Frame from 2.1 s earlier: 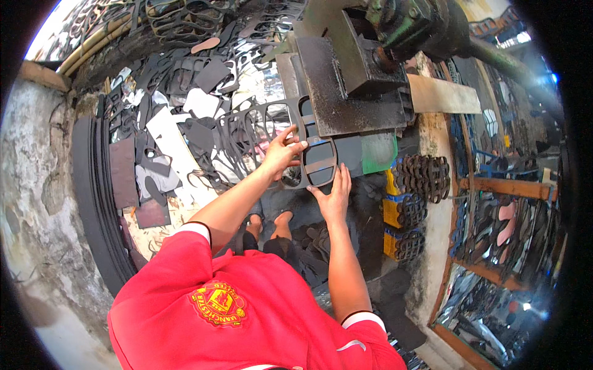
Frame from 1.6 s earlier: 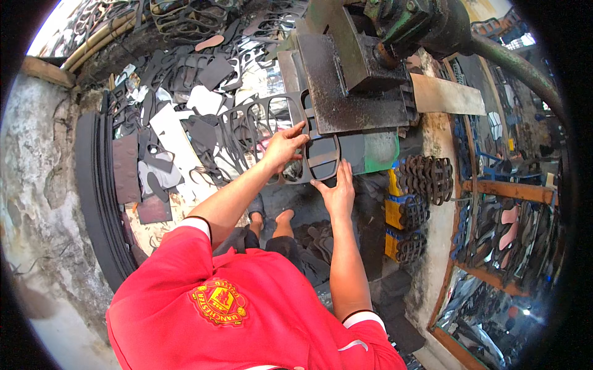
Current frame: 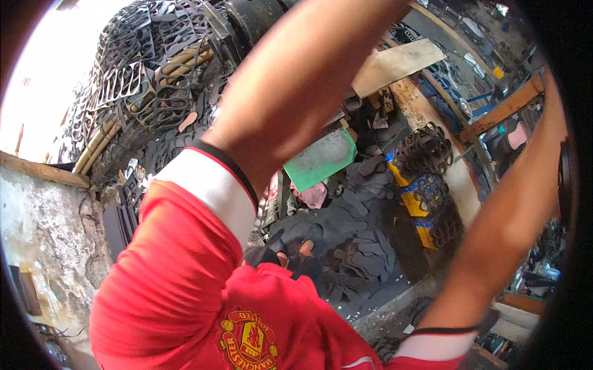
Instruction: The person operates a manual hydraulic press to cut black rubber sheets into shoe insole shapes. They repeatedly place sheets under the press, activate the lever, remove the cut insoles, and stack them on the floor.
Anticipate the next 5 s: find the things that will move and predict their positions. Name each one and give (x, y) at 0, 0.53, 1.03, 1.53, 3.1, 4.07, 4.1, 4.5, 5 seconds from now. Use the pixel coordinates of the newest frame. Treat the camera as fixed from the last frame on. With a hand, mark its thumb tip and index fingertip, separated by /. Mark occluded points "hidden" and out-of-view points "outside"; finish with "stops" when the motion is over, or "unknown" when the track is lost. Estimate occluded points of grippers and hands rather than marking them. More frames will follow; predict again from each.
sole-shaped metal cutting die: hidden hidden (284, 186) (218, 234) (160, 272) (352, 157) (358, 147) (358, 78) (348, 79)
black rubber sheet with cutouts: hidden hidden (279, 186) (243, 231) hidden hidden hidden hidden hidden
green metal press lever: hidden (391, 94) (372, 42) outside stops
left hand: (525, 63)/(518, 42) (335, 199)/(331, 179) (287, 179)/(261, 179) (225, 234)/(210, 221) (160, 265)/(145, 266) (350, 162)/(346, 122) (357, 143)/(348, 105) (364, 63)/(363, 66) (333, 73)/(307, 62)
right hand: (518, 64)/(523, 66) (439, 193)/(470, 187) unknown

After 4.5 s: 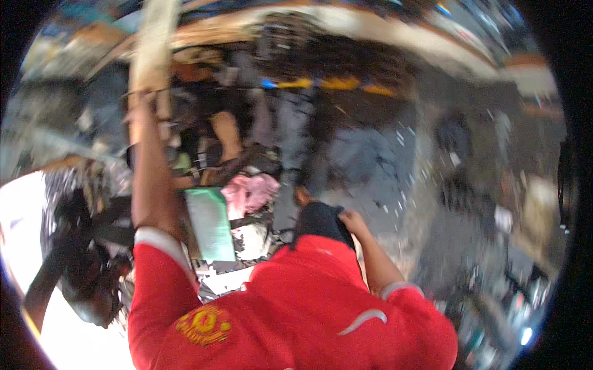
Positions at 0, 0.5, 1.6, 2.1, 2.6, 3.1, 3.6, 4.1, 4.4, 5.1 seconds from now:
single black rubber insole: hidden hidden (242, 125) (325, 158) hidden hidden hidden hidden hidden hidden
bunch of black rubber insoles: hidden hidden hidden hidden hidden (373, 215) (374, 202) (389, 189) (400, 208) (383, 214)
left hand: (139, 91)/(145, 88) (142, 124)/(122, 151) (260, 133)/(219, 107) (159, 112)/(128, 139) (147, 108)/(127, 118) (347, 169)/(330, 152) (354, 163)/(350, 149) (385, 167)/(385, 159) (389, 197)/(391, 182) (369, 212)/(386, 202)
right hand: (338, 216)/(341, 216) (357, 189)/(360, 188) (244, 107)/(248, 94) (340, 143)/(343, 145) (321, 206)/(325, 204) (361, 232)/(359, 236) (363, 201)/(372, 203) (390, 190)/(388, 189) (392, 211)/(398, 212) (375, 211)/(385, 209)

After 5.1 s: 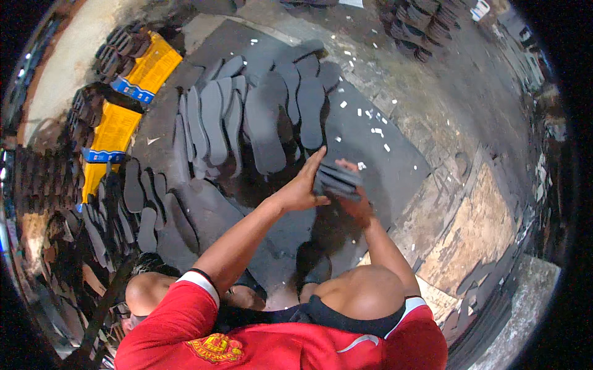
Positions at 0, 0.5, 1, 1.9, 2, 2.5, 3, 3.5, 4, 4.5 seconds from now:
bunch of black rubber insoles: (337, 180) (382, 155) (387, 162) (387, 162) (387, 162) (387, 162) (387, 162) hidden hidden hidden
bunch of black rubber insoles: (266, 125) (267, 113) (270, 107) (274, 136) (288, 139) (335, 195) (321, 184) (387, 155) (391, 158) (391, 158)
bunch of black rubber insoles: hidden hidden hidden hidden hidden hidden hidden hidden (314, 112) (282, 96)
left hand: (325, 204)/(326, 152) (281, 138)/(247, 124) (200, 116)/(188, 116) (260, 141)/(234, 137) (298, 164)/(261, 137) (329, 226)/(319, 157) (270, 179)/(275, 157) (208, 145)/(191, 137) (238, 135)/(205, 119) (192, 138)/(177, 142)
right hand: (330, 191)/(343, 163) (373, 169)/(393, 164) (263, 124)/(267, 125) (270, 164)/(280, 142) (284, 185)/(297, 150) (323, 222)/(324, 182) (324, 214)/(348, 189) (383, 162)/(385, 163) (313, 118)/(335, 117) (276, 114)/(298, 104)

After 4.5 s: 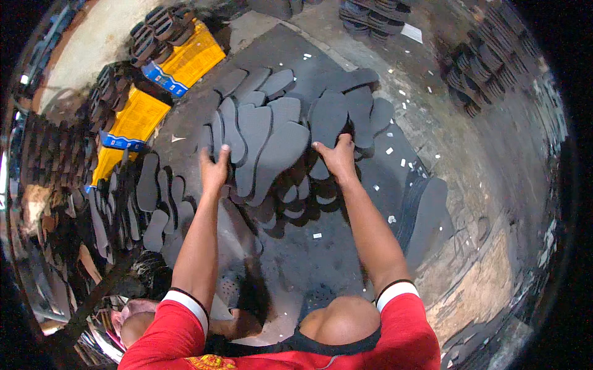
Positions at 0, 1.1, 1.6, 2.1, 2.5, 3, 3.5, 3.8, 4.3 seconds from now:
bunch of black rubber insoles: (328, 125) (296, 141) (278, 127) (335, 187) (369, 200) (355, 237) (342, 242) (336, 244) (351, 255)
left hand: (222, 149)/(205, 148) (246, 137)/(250, 142) (264, 142)/(253, 146) (298, 181)/(305, 178) (281, 183)/(281, 174) (332, 292)/(338, 205) (321, 262)/(334, 214) (327, 236)/(322, 212) (355, 261)/(358, 239)
right hand: (318, 144)/(342, 138) (283, 160)/(323, 123) (269, 161)/(308, 136) (328, 234)/(334, 198) (359, 252)/(373, 207) (338, 283)/(362, 226) (336, 269)/(354, 230) (336, 266)/(362, 235) (326, 266)/(361, 243)

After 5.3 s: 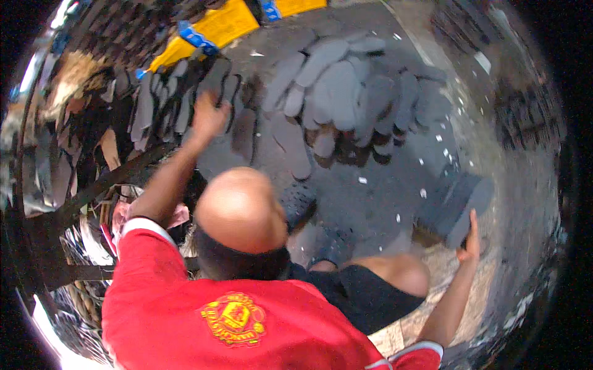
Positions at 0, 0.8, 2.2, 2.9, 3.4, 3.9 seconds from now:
bunch of black rubber insoles: (284, 81) (288, 74) (388, 124) (354, 159) (350, 143) (333, 91)
left hand: (225, 104)/(213, 93) (286, 98)/(269, 78) (352, 111)/(350, 108) (315, 103)/(299, 81) (325, 78)/(310, 51) (312, 93)/(312, 95)
right hand: (474, 211)/(462, 208) (289, 160)/(295, 140) (388, 133)/(393, 133) (333, 166)/(346, 151) (333, 168)/(359, 169) (318, 99)/(346, 103)

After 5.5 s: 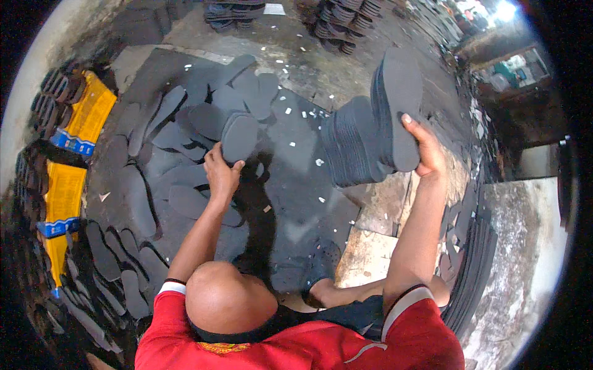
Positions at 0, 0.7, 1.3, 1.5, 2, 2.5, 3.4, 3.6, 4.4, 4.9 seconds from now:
bunch of black rubber insoles: (397, 111) (379, 132) (379, 132) (379, 132) (379, 132) (379, 132) hidden hidden hidden hidden
bunch of black rubber insoles: (239, 138) (246, 159) (214, 135) (214, 135) (204, 124) (242, 94) (355, 117) (409, 113) (402, 116) (402, 116)
bunch of black rubber insoles: (139, 199) (139, 199) (136, 194) (137, 192) (154, 202) (175, 196) (165, 195) (169, 183) (203, 185) (207, 176)
left hand: (241, 164)/(217, 144) (229, 187)/(226, 179) (156, 209)/(128, 200) (154, 212)/(127, 202) (177, 220)/(153, 209) (190, 213)/(163, 209) (186, 214)/(157, 198) (183, 207)/(156, 192) (190, 186)/(216, 175) (192, 177)/(194, 171)
right hand: (400, 118)/(390, 117) (251, 185)/(264, 166) (201, 190)/(193, 172) (195, 175)/(181, 161) (219, 143)/(231, 109) (242, 123)/(270, 99) (358, 123)/(365, 116) (413, 113)/(404, 118) (211, 206)/(227, 164) (219, 195)/(230, 174)

